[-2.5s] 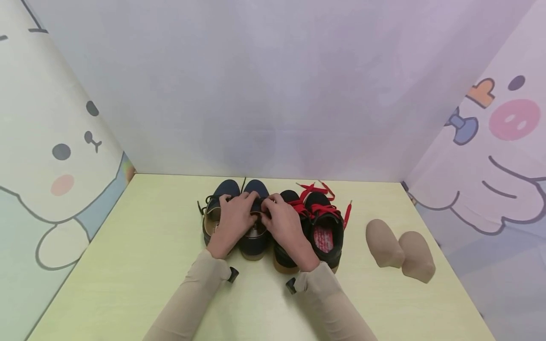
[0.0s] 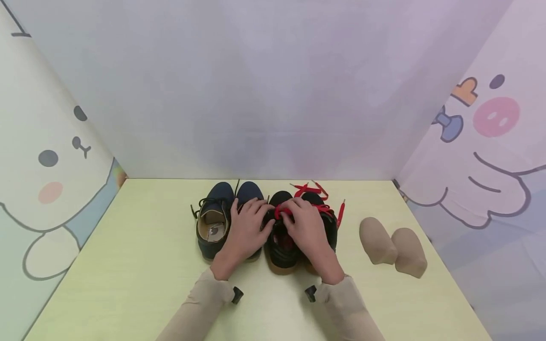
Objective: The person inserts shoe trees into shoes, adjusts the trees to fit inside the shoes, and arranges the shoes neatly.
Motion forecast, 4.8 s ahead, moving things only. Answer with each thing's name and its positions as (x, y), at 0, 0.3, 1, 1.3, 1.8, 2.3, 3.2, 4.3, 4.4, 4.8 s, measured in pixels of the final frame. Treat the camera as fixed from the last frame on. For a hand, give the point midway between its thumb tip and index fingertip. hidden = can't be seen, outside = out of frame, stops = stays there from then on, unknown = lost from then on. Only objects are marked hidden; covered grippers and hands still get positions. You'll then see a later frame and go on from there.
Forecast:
left hand: (273, 216) (279, 219) (278, 221) (279, 221) (279, 221) (282, 219) stops
right hand: (281, 214) (289, 214) (303, 215) (311, 216) (332, 217) (351, 224) (370, 238) (373, 248) stops

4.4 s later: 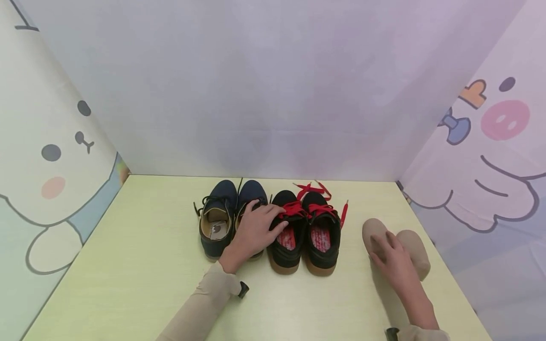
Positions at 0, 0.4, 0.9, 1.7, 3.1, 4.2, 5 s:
beige shoe tree: (378, 240) (380, 242) (377, 241) (377, 240) (361, 242) (330, 244) (310, 245)
right hand: (375, 249) (378, 250) (379, 248) (376, 250) (364, 252) (333, 255) (312, 253)

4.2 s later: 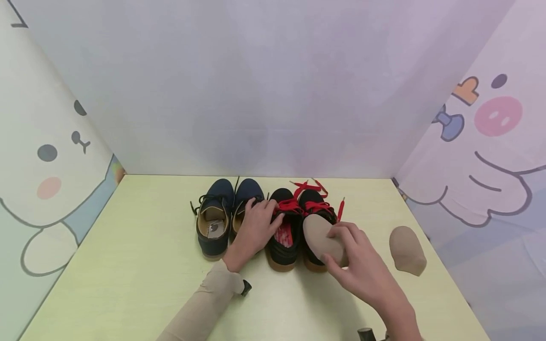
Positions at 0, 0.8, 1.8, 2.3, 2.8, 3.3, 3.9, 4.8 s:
beige shoe tree: (324, 240) (306, 241) (292, 233) (287, 232) stops
right hand: (329, 251) (309, 250) (296, 240) (289, 235) (286, 236) (284, 230) stops

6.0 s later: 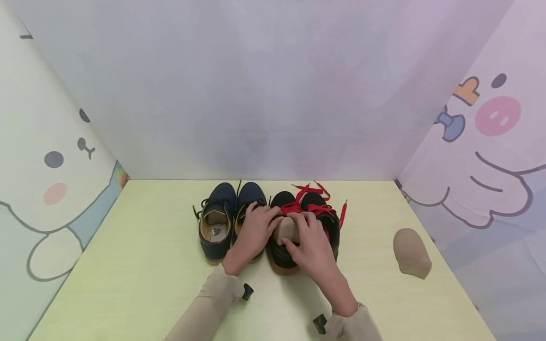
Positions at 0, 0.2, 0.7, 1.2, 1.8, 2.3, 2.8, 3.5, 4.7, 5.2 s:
right hand: (286, 231) (285, 231) (285, 235) (289, 235) (294, 237) (295, 232) (293, 226) stops

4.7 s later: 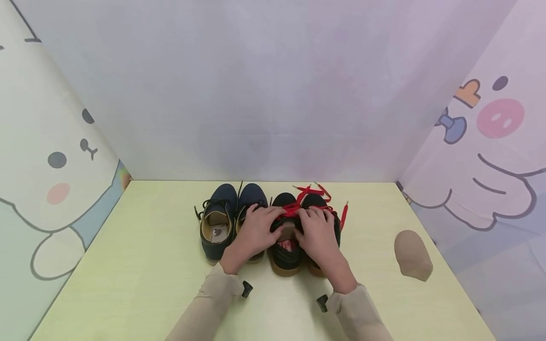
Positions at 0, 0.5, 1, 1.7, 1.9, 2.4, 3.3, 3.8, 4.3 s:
left hand: (285, 222) (283, 224) (284, 223) (288, 221) (295, 222) (311, 228) (319, 218) stops
right hand: (296, 225) (297, 225) (297, 226) (304, 227) (309, 228) (324, 232) (352, 238) (372, 244) (395, 251)

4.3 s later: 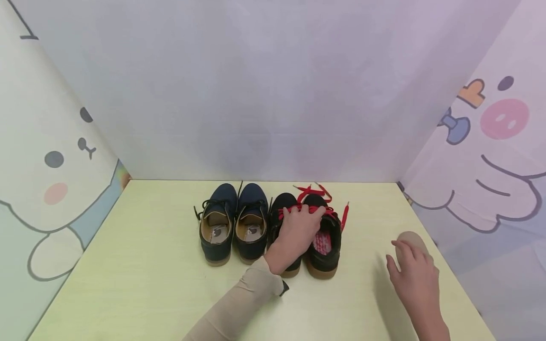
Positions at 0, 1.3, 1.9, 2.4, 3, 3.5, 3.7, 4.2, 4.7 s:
beige shoe tree: (414, 252) (411, 253) (412, 254) (411, 253) (404, 248) (391, 243) (385, 244) (376, 242) (364, 241)
right hand: (396, 253) (415, 260) (416, 261) (418, 263) (410, 257) (398, 250) (392, 249) (386, 248) (375, 247)

